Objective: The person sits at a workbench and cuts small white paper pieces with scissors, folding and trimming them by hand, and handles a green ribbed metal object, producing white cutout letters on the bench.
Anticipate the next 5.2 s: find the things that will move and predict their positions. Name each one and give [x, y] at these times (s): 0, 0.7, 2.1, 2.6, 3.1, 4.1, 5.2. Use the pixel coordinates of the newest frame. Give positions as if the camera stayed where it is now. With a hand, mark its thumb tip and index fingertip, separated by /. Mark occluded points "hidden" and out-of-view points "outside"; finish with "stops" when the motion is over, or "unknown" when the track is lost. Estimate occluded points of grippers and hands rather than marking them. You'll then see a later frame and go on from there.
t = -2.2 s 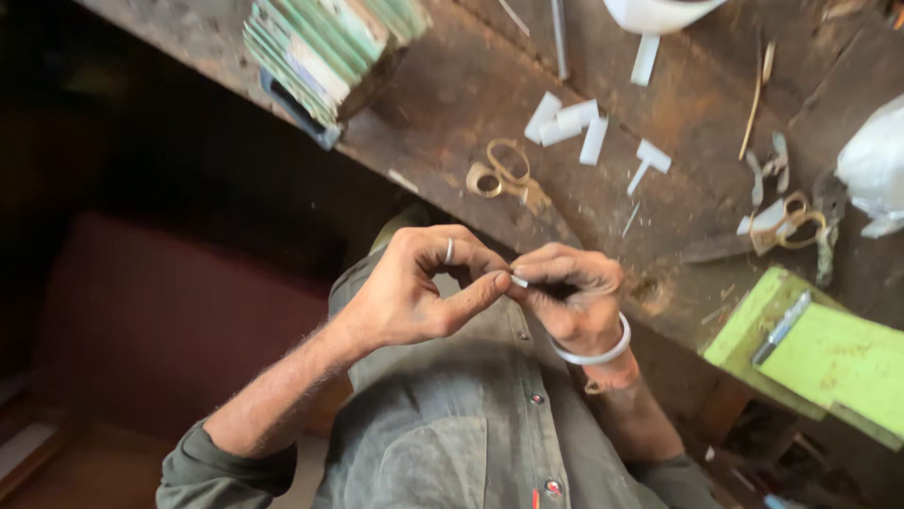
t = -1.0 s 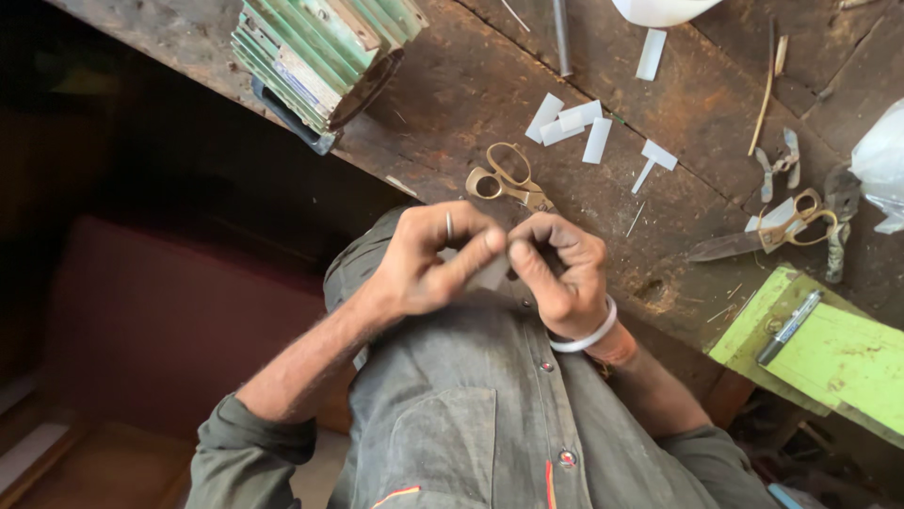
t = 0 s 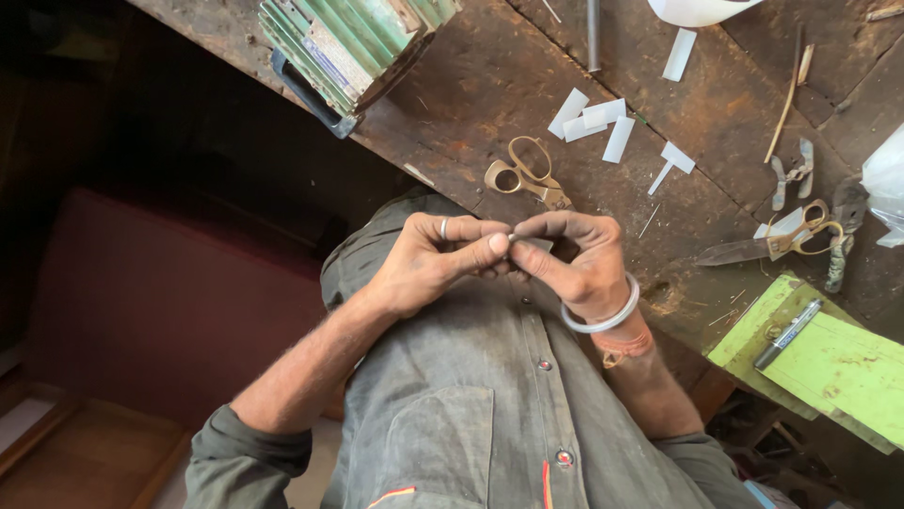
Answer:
brass-handled scissors: [534, 181] [534, 181] [534, 181] [532, 165] [517, 69] [501, 74] [522, 51]
small white paper strip: [514, 240] [498, 257] [507, 235] [446, 65] [460, 71] [469, 66] [484, 71]
left hand: [496, 240]/[511, 237] [486, 267]/[490, 253] [501, 226]/[497, 220] [477, 104]/[470, 93] [515, 151]/[478, 79] [539, 147]/[481, 69] [514, 123]/[482, 54]
right hand: [522, 249]/[519, 238] [503, 272]/[508, 262] [516, 214]/[511, 218] [540, 182]/[545, 146] [503, 79]/[507, 50] [514, 80]/[495, 57] [500, 61]/[509, 29]

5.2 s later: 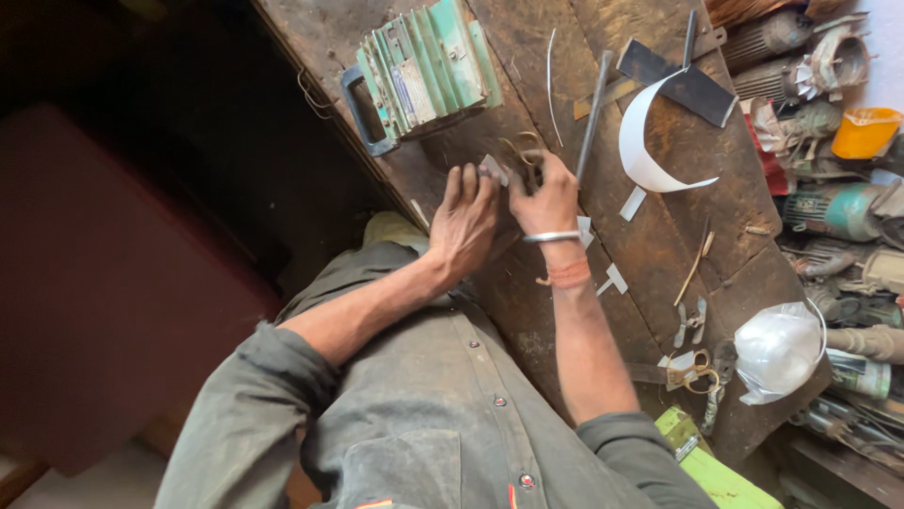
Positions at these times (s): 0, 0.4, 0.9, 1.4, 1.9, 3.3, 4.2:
brass-handled scissors: [530, 165] [492, 172] [544, 151] [530, 162] [515, 176] [545, 169] [529, 162]
small white paper strip: [493, 170] [487, 160] [479, 148] [485, 157] [485, 163] [508, 185] [498, 177]
left hand: [502, 217]/[496, 156] [510, 259]/[489, 174] [510, 225]/[482, 145] [508, 231]/[499, 161] [505, 248]/[496, 169] [535, 218]/[507, 143] [503, 218]/[496, 181]
right hand: [510, 166]/[524, 147] [496, 178]/[492, 159] [521, 150]/[530, 136] [512, 169]/[519, 159] [511, 188]/[516, 173] [522, 167]/[545, 150] [511, 161]/[534, 132]

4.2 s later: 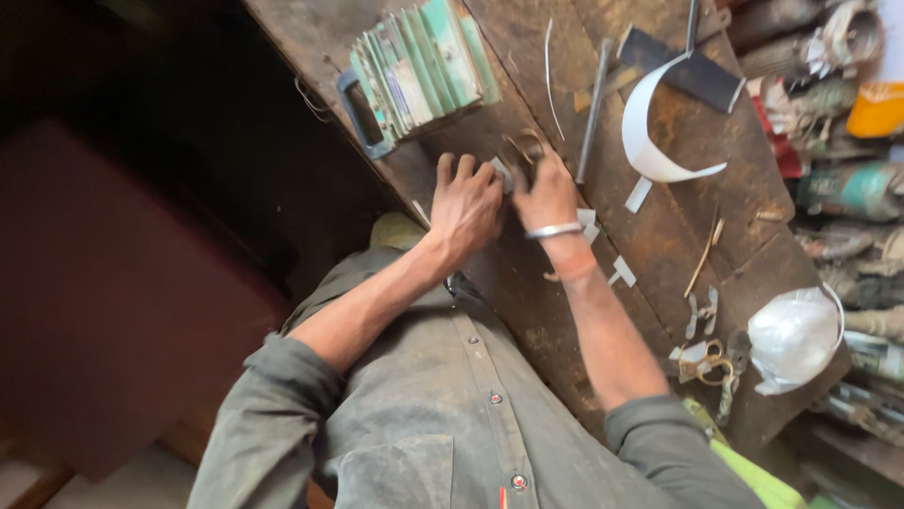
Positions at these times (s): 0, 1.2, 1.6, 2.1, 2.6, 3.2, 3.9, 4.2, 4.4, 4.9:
brass-handled scissors: [528, 156] [527, 262] stops
small white paper strip: [500, 171] [480, 293] [476, 277] [463, 144] [437, 116] [439, 121] [442, 128] hidden hidden hidden
left hand: [506, 212]/[498, 175] [464, 313]/[479, 299] [467, 298]/[478, 278] outside/[429, 20] outside/[426, 35] [445, 2]/[410, 49] [444, 4]/[407, 54] [440, 8]/[399, 59] [438, 7]/[402, 62] [447, 5]/[401, 63]
right hand: [512, 155]/[534, 125] [489, 307]/[490, 287] [480, 294]/[476, 277] [457, 138]/[471, 135] [433, 80]/[445, 73] [423, 102]/[429, 93] [421, 107]/[440, 88] [434, 118]/[438, 106] [425, 108]/[430, 101] [430, 91]/[440, 80]

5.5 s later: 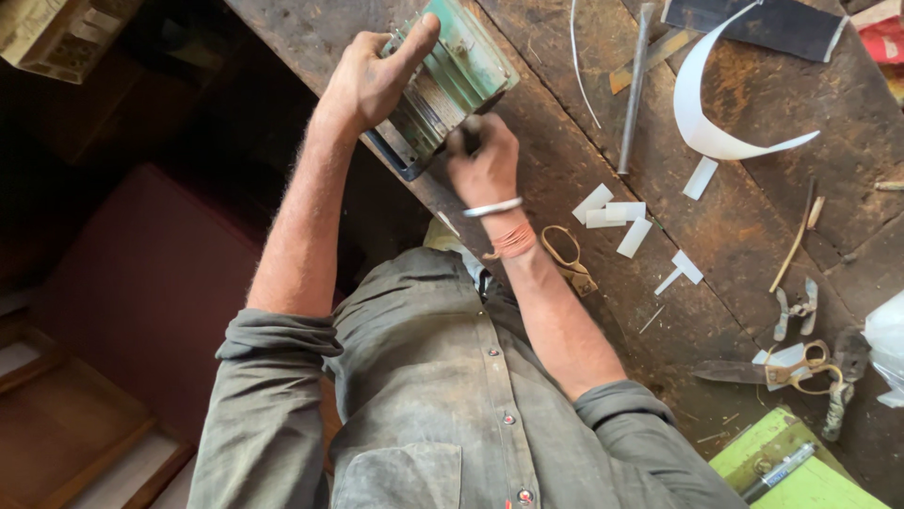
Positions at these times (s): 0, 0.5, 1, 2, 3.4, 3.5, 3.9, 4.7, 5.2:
green ribbed metal motor housing: [442, 82] [443, 83] [453, 88] [573, 74] [570, 90] [563, 93] [573, 92] [564, 98] [560, 99]
small white paper strip: hidden hidden hidden [473, 120] [496, 119] [493, 117] hidden hidden hidden
left hand: [456, 3]/[428, 64] outside/[426, 67] [437, 36]/[433, 95] [464, 143]/[460, 126] [491, 137]/[491, 116] [485, 133]/[489, 116] [514, 133]/[509, 127] [493, 132]/[491, 145] [486, 126]/[490, 135]
right hand: [442, 103]/[453, 101] [449, 84]/[440, 112] [443, 101]/[439, 81] [568, 77]/[566, 49] [586, 109]/[587, 76] [580, 108]/[581, 77] [568, 112]/[561, 87] [571, 115]/[570, 90] [571, 113]/[570, 90]

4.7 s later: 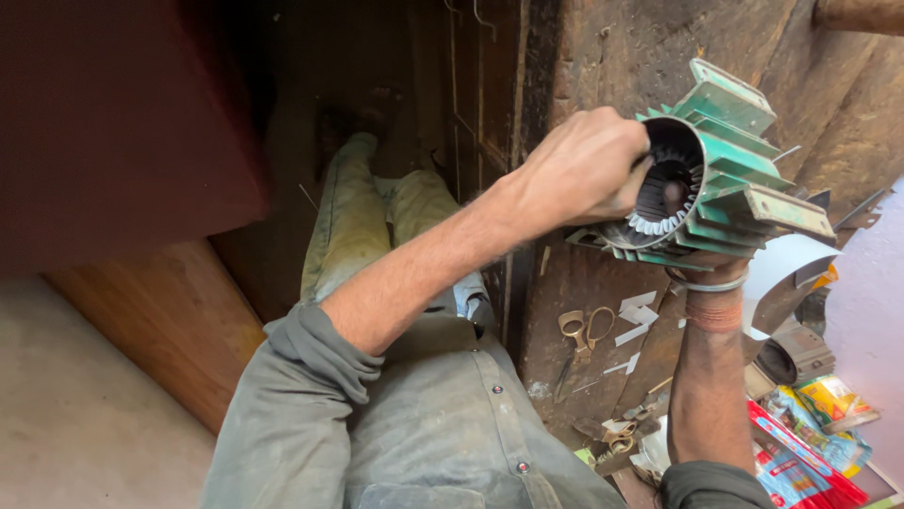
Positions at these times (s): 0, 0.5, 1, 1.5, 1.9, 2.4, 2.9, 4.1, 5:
green ribbed metal motor housing: [695, 180] [692, 178] [682, 170] [656, 141] [599, 88] [660, 65] [766, 152] [699, 163] [699, 163]
small white paper strip: [651, 305] [651, 305] [651, 305] [651, 305] [651, 305] [646, 290] [642, 322] [565, 390] [612, 501]
left hand: [634, 166]/[617, 171] [640, 160]/[627, 164] [636, 157]/[634, 145] [692, 78]/[692, 34] [557, 139]/outside [634, 110]/[742, 28] [789, 234]/[870, 203] [535, 382]/[540, 372] [556, 478]/[582, 463]
right hand: [671, 186]/[691, 168] [671, 183]/[690, 166] [666, 168]/[710, 146] [585, 192]/[575, 183] [622, 300]/[644, 296] [623, 267]/[647, 260] [624, 310]/[626, 300] [523, 372]/[529, 365] [556, 446]/[587, 445]

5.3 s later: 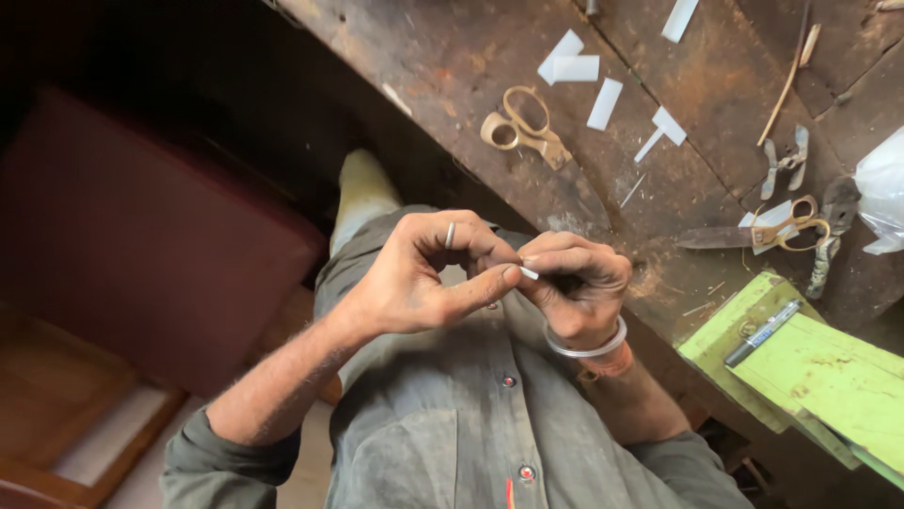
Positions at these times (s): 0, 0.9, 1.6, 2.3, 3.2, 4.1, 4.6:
brass-handled scissors: [534, 136] [534, 136] [567, 143] [514, 47] [552, 29] [489, 46] [531, 41]
small white paper strip: [527, 273] [396, 161] [466, 30] [466, 36] hidden hidden [508, 56]
left hand: [513, 282]/[513, 273] [399, 170]/[396, 158] [472, 86]/[470, 75] [512, 146]/[490, 58] [533, 115]/[497, 23] [501, 148]/[488, 53] [517, 75]/[494, 48]
right hand: [515, 278]/[530, 265] [427, 181]/[418, 188] [564, 165]/[571, 138] [510, 68]/[514, 48] [532, 39]/[547, 25] [492, 60]/[497, 39] [535, 59]/[539, 14]

